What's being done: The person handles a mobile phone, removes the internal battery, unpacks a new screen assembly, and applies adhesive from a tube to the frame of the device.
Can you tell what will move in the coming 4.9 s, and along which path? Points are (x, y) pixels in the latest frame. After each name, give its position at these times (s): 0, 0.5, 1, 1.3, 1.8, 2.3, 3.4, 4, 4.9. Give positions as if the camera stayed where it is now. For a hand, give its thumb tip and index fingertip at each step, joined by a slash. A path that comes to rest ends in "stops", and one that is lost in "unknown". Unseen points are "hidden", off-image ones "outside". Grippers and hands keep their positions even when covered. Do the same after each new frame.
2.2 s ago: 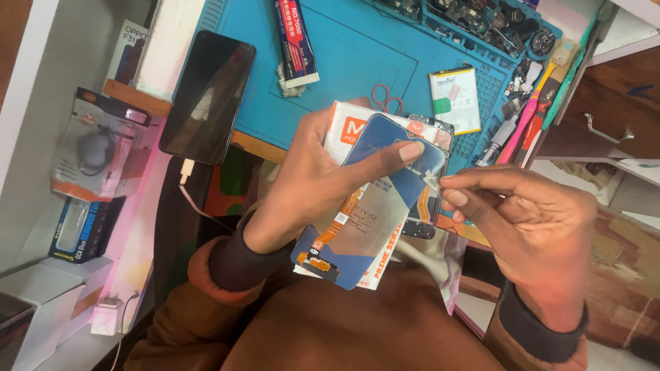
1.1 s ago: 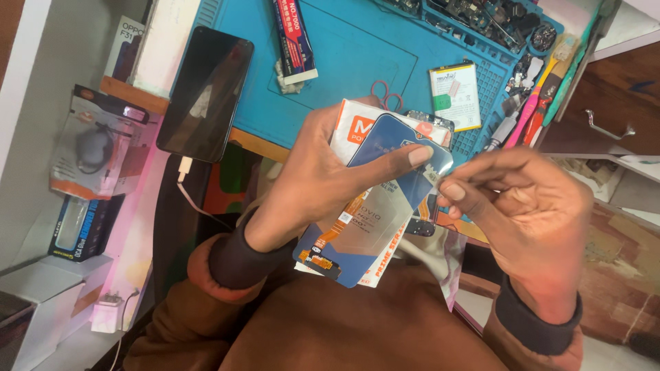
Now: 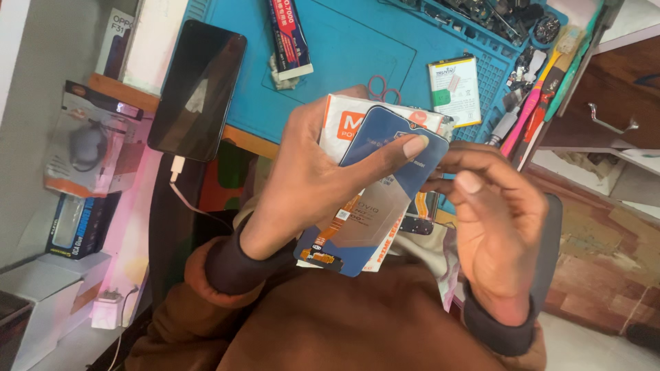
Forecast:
replacement screen assembly with its white and orange box: (369, 188) (369, 182) (357, 178) (346, 181) (332, 176) (353, 181) (372, 199) (389, 123) (362, 69)
left hand: (417, 149)/(405, 138) (413, 139)/(389, 137) (394, 128)/(374, 124) (369, 122)/(364, 114) (357, 111)/(365, 101) (388, 120)/(387, 114) (366, 128)/(386, 124) (343, 114)/(362, 103) (317, 71)/(354, 36)
right hand: (464, 178)/(451, 165) (435, 166)/(433, 157) (471, 164)/(462, 155) (605, 125)/(624, 120) (499, 120)/(504, 108) (412, 161)/(421, 104) (426, 149)/(417, 131) (446, 69)/(439, 66) (403, 20)/(404, 19)

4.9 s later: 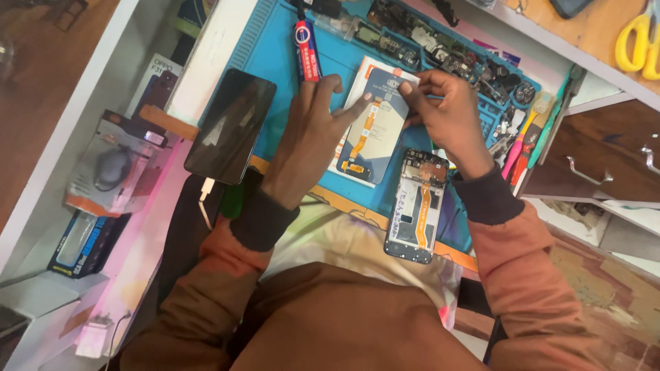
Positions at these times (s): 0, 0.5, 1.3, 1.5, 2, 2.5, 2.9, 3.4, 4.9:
phone frame without screen: (417, 205) (417, 205) (417, 205) (417, 205) (438, 205) (428, 203) (418, 216) (337, 206) (416, 248)
red and blue adhesive tube: (307, 57) (307, 57) (307, 57) (307, 57) (307, 57) (307, 57) (307, 57) (307, 57) (410, 155)
left hand: (334, 123)/(366, 97) (337, 128)/(339, 127) (342, 148)/(345, 130) (329, 153)/(350, 143) (396, 168)/(411, 130) (405, 178)/(393, 134) (402, 180)/(393, 125) (308, 162)/(345, 148) (402, 196)/(423, 197)
right hand: (404, 86)/(404, 85) (396, 89)/(414, 72) (432, 135)/(457, 111) (446, 212)/(452, 213) (451, 213)/(439, 201) (400, 246)/(446, 173) (442, 252)/(415, 179) (408, 89)/(410, 85) (438, 199)/(442, 179)

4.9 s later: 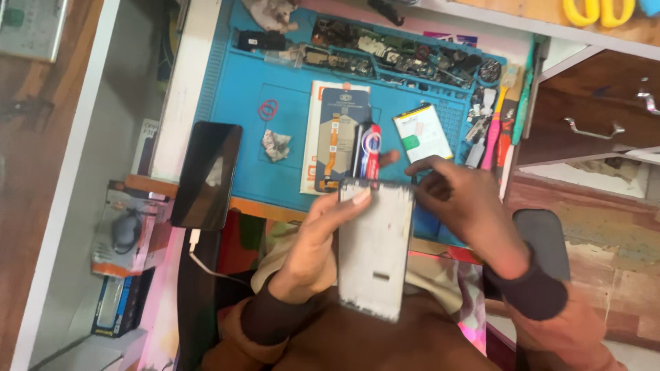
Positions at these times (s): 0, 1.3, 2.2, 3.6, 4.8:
phone frame without screen: (374, 248) (372, 211) (371, 235) (355, 227) (364, 232)
red and blue adhesive tube: (366, 158) (491, 202) (569, 228) (512, 235) (479, 251)
left hand: (362, 199)/(387, 195) (336, 167)/(364, 112) (347, 168)/(397, 116) (282, 176)/(380, 123) (296, 183)/(397, 132)
right hand: (416, 190)/(416, 169) (462, 236)/(497, 159) (563, 235)/(591, 200) (587, 299)/(510, 194) (456, 232)/(479, 274)

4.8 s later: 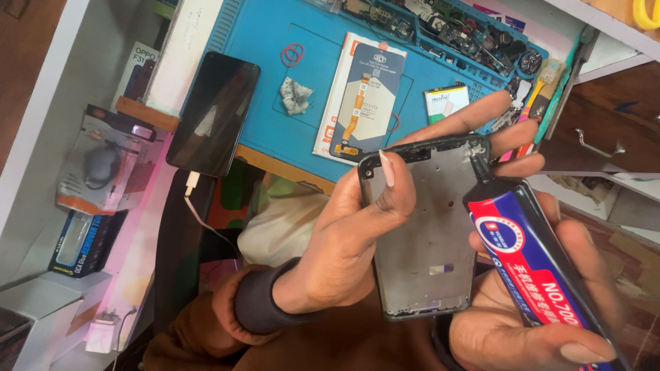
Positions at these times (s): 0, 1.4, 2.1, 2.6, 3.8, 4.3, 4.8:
left hand: (386, 154)/(485, 116) (388, 168)/(492, 120) (396, 164)/(493, 122) (394, 163)/(491, 124) (393, 170)/(492, 126) (392, 172)/(484, 130) (400, 171)/(487, 128)
right hand: (519, 245)/(566, 305) (543, 210)/(568, 334) (546, 215)/(572, 335) (544, 214)/(573, 330) (537, 220)/(584, 334) (535, 216)/(585, 327) (559, 208)/(581, 330)

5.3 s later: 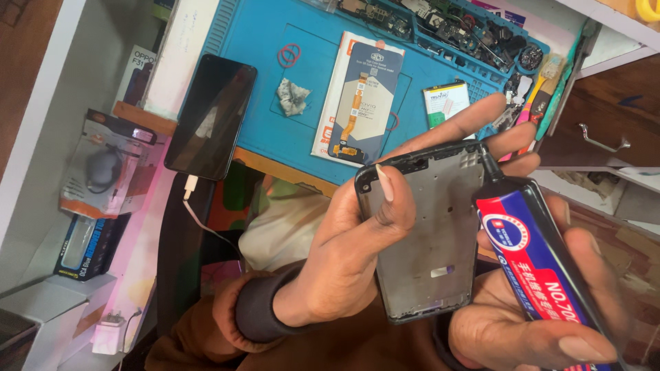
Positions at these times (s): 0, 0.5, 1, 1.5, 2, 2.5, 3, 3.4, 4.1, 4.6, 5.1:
phone frame without screen: (424, 229) (422, 228) (423, 228) (423, 224) (423, 223) (425, 222) (425, 222) (422, 220) (425, 218) stops
red and blue adhesive tube: (541, 269) (538, 268) (537, 269) (531, 268) (528, 271) (519, 272) (515, 271) (511, 275) (507, 274) (501, 273) (496, 270)
left hand: (386, 174)/(474, 130) (381, 172)/(478, 120) (389, 167)/(473, 116) (387, 174)/(470, 112) (395, 165)/(469, 109) (398, 178)/(462, 109) (397, 185)/(460, 110) (395, 181)/(454, 105) (397, 184)/(454, 104) (412, 180)/(445, 96) (402, 183)/(443, 101)
right hand: (554, 210)/(581, 338) (557, 206)/(576, 335) (573, 200)/(567, 331) (559, 217)/(579, 333) (545, 254)/(570, 330) (542, 237)/(566, 330) (531, 244)/(557, 330) (523, 277)/(551, 331) (544, 328)/(581, 276) (540, 332)/(547, 250) (537, 332)/(541, 250)

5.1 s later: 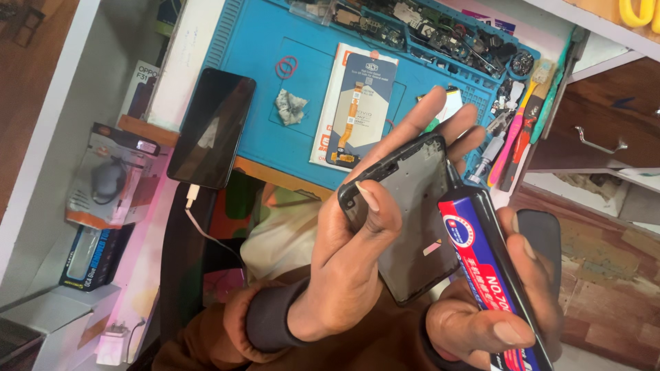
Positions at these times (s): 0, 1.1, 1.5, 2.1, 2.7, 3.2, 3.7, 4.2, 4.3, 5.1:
phone frame without screen: (406, 217) (398, 213) (401, 214) (398, 213) (402, 214) (398, 214) (398, 213) (398, 218) (397, 218) (415, 195)
red and blue adhesive tube: (486, 271) (483, 271) (482, 270) (481, 270) (483, 269) (479, 274) (478, 277) (475, 279) (475, 281) (527, 184)
left hand: (383, 187)/(427, 108) (403, 188)/(415, 92) (400, 184)/(417, 101) (398, 181)/(416, 100) (383, 186)/(417, 103) (399, 183)/(415, 102) (400, 180)/(414, 102) (400, 194)/(412, 95) (397, 193)/(410, 94) (355, 219)/(361, 96)
right hand: (525, 331)/(530, 251) (521, 327)/(530, 248) (522, 328)/(527, 245) (524, 325)/(527, 245) (522, 325)/(527, 244) (517, 323)/(526, 253) (513, 321)/(520, 252) (505, 324)/(510, 255) (505, 325)/(510, 256) (548, 229)/(508, 166)

